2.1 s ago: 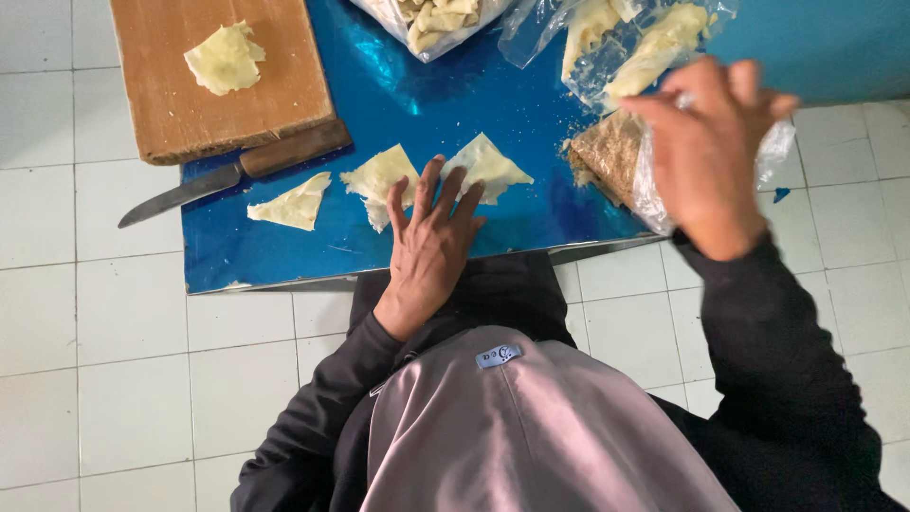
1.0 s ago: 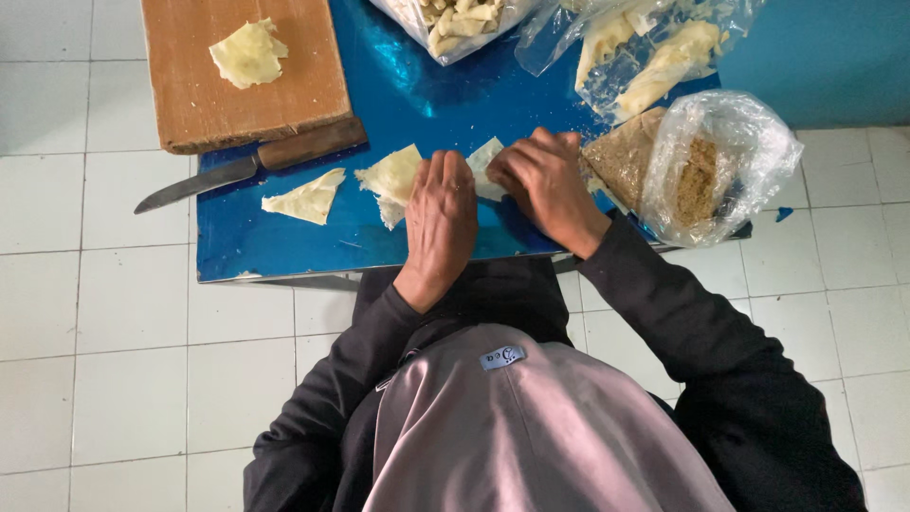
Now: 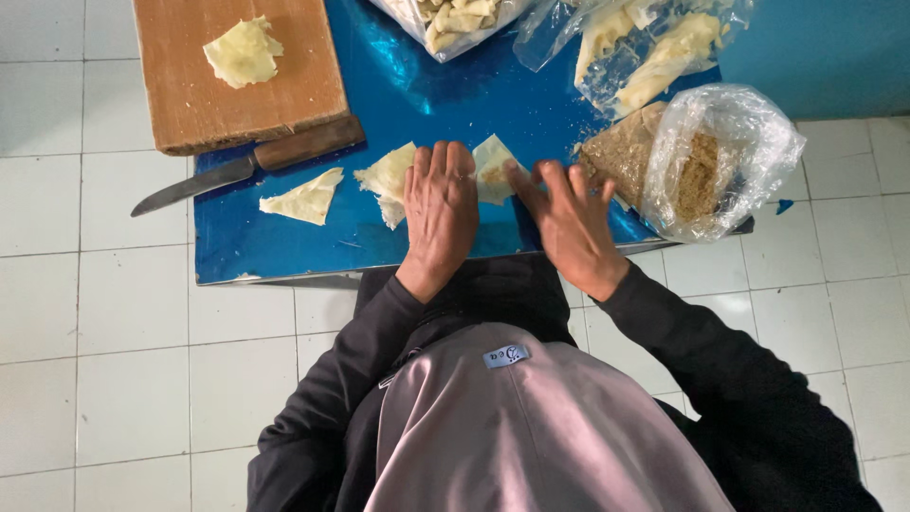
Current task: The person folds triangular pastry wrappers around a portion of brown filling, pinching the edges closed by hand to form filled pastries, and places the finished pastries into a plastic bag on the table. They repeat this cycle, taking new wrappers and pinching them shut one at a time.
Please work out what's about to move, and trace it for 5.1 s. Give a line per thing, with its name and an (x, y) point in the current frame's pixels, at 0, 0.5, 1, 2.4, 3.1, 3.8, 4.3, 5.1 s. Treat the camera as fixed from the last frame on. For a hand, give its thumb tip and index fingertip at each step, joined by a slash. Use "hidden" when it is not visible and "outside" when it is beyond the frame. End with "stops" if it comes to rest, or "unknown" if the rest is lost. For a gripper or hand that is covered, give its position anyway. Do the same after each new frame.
triangular pastry wrapper: (493, 169) (496, 171) (500, 170) (501, 163) (498, 162) (497, 160) (498, 158) (499, 147)
left hand: (467, 174)/(464, 169) (462, 172)/(469, 160) (475, 178)/(481, 150) (491, 165)/(493, 163) (488, 164)/(491, 154) (484, 163)/(490, 151) (490, 169)/(492, 150) (484, 157)/(492, 132)
right hand: (543, 204)/(512, 169) (529, 178)/(533, 164) (522, 173)/(528, 167) (508, 173)/(513, 169) (505, 166)/(511, 162) (508, 166)/(512, 161) (509, 166)/(513, 152) (512, 148)/(511, 137)

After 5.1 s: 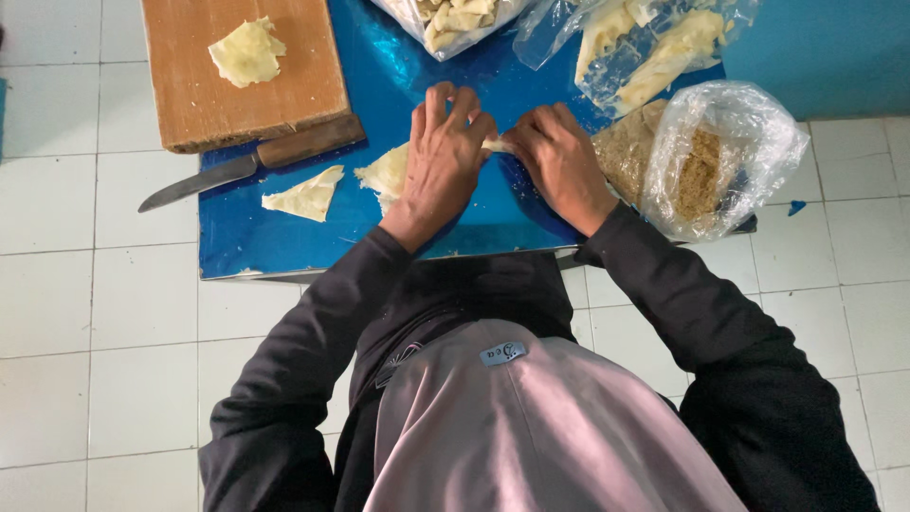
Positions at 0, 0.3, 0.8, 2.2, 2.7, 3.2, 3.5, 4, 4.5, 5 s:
stack of pastry wrappers: (387, 174) (387, 174) (387, 174) (387, 174) (387, 178) (399, 157) (424, 155) (444, 155) (433, 160) (422, 168)
left hand: (482, 155)/(490, 130) (480, 138)/(486, 124) (448, 155)/(451, 116) (324, 185)/(320, 159) (383, 204)/(363, 169) (404, 161)/(395, 163) (421, 160)/(412, 164) (446, 165)/(443, 160) (403, 162)/(406, 157) (395, 165)/(410, 158)
right hand: (510, 146)/(509, 135) (514, 145)/(506, 130) (498, 150)/(491, 131) unknown

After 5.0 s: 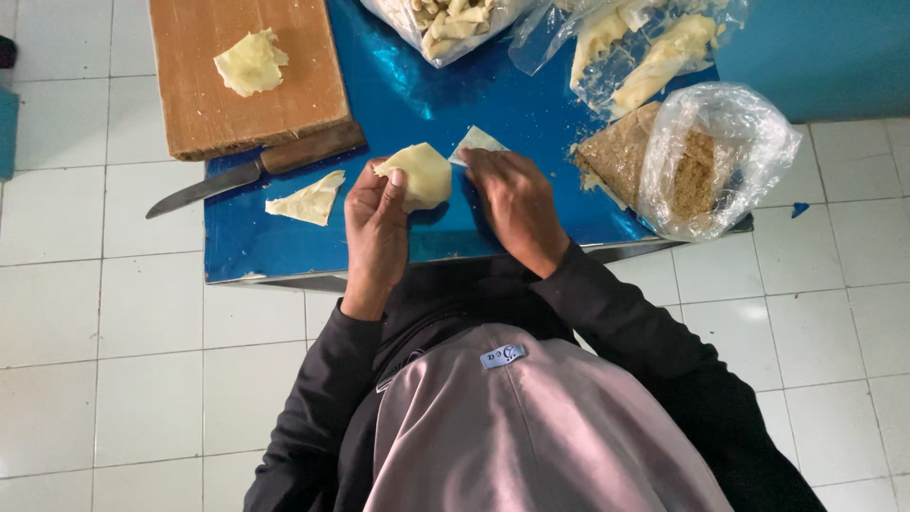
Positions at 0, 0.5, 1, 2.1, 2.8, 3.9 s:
stack of pastry wrappers: (418, 175) (437, 186) (444, 186) (399, 185) (366, 188) (366, 188)
triangular pastry wrapper: hidden hidden hidden (493, 156) (475, 148) (477, 157)
left hand: (394, 172)/(408, 166) (429, 177)/(430, 179) (430, 174)/(435, 178) (407, 176)/(380, 162) (446, 204)/(451, 164) (474, 210)/(472, 172)
right hand: (477, 166)/(467, 149) (450, 171)/(451, 167) (463, 166)/(456, 169) (507, 154)/(496, 142) (483, 192)/(465, 173) (617, 74)/(570, 85)

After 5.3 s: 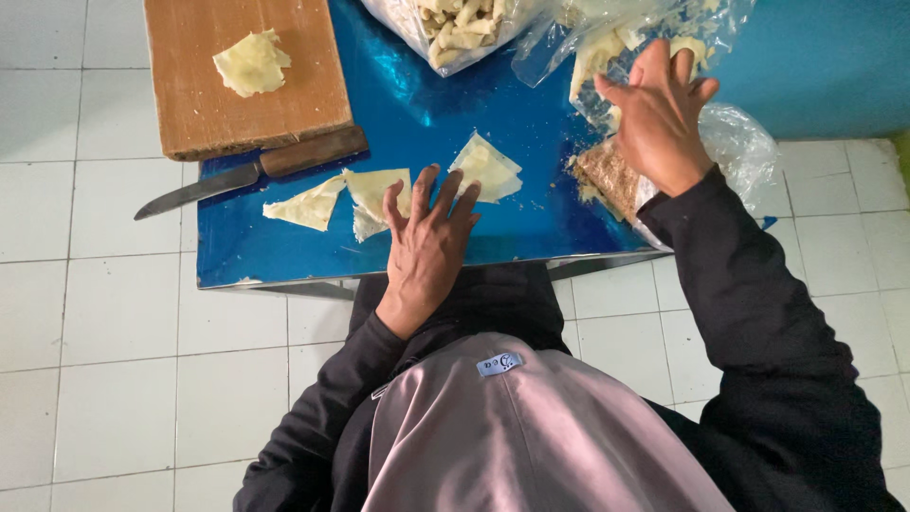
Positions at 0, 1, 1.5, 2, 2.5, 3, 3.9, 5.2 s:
left hand: (474, 217)/(474, 184) (471, 211)/(468, 182) (455, 195)/(441, 185) (451, 193)/(443, 175) (455, 182)/(451, 182) (476, 198)/(468, 173) (475, 205)/(473, 171) (477, 207)/(473, 174)
right hand: (624, 106)/(594, 89) (738, 147)/(695, 149) (668, 202)/(681, 198) (667, 203)/(674, 206) (482, 180)/(490, 174) (541, 194)/(492, 180) (563, 217)/(519, 193) (513, 181)/(515, 176)

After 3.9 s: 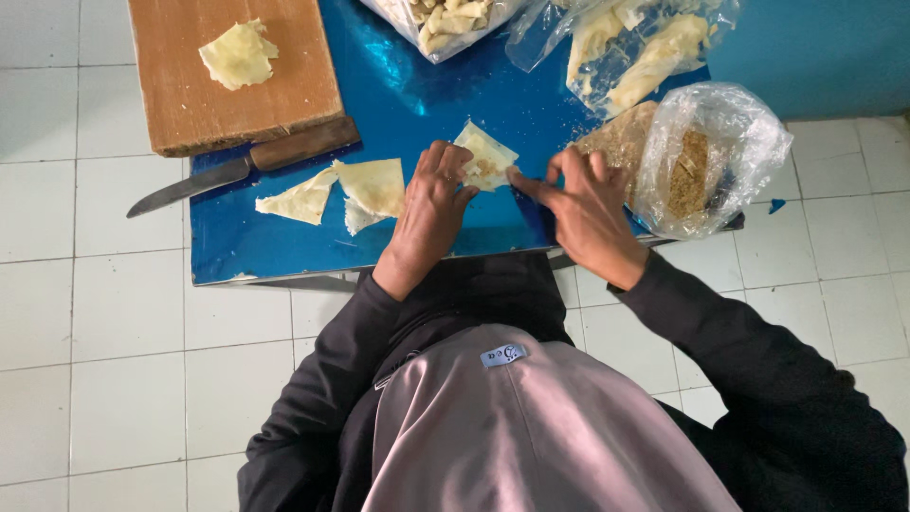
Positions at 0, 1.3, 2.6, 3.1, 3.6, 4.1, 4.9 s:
left hand: (473, 193)/(469, 158) (475, 195)/(470, 160) (472, 173)/(469, 163) (470, 156)/(468, 151) (458, 163)/(464, 143) (465, 155)/(466, 147) (459, 205)/(466, 166)
right hand: (564, 203)/(518, 180) (511, 166)/(513, 162) (488, 171)/(488, 164) (479, 158)/(488, 154) (481, 161)/(482, 153) (481, 157)/(484, 148) (496, 161)/(479, 134)

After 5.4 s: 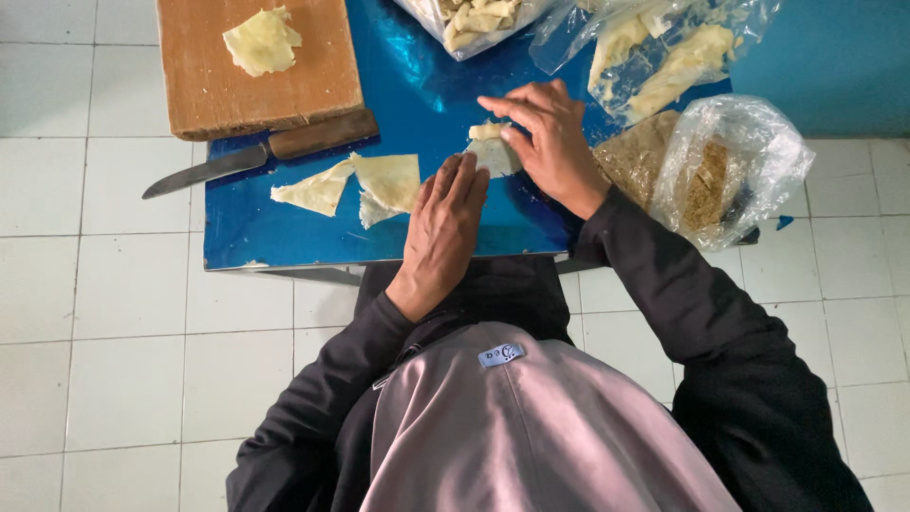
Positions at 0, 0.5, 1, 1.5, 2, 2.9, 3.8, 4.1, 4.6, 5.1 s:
triangular pastry wrapper: (488, 131) (513, 133) (500, 171) (476, 177) hidden hidden hidden hidden hidden hidden
left hand: (477, 199)/(481, 169) (481, 189)/(485, 154) (488, 175)/(487, 162) (458, 185)/(457, 172) (455, 183)/(452, 155) (467, 156)/(468, 143) (456, 137)/(446, 112) (474, 161)/(459, 114) stops
right hand: (503, 130)/(479, 103) (522, 138)/(517, 121) (504, 190)/(506, 164) (488, 168)/(486, 156) (626, 62)/(620, 64) (625, 197)/(628, 187) (505, 158)/(504, 151) (522, 173)/(507, 161) (611, 164)/(593, 155) (623, 175)/(596, 142)

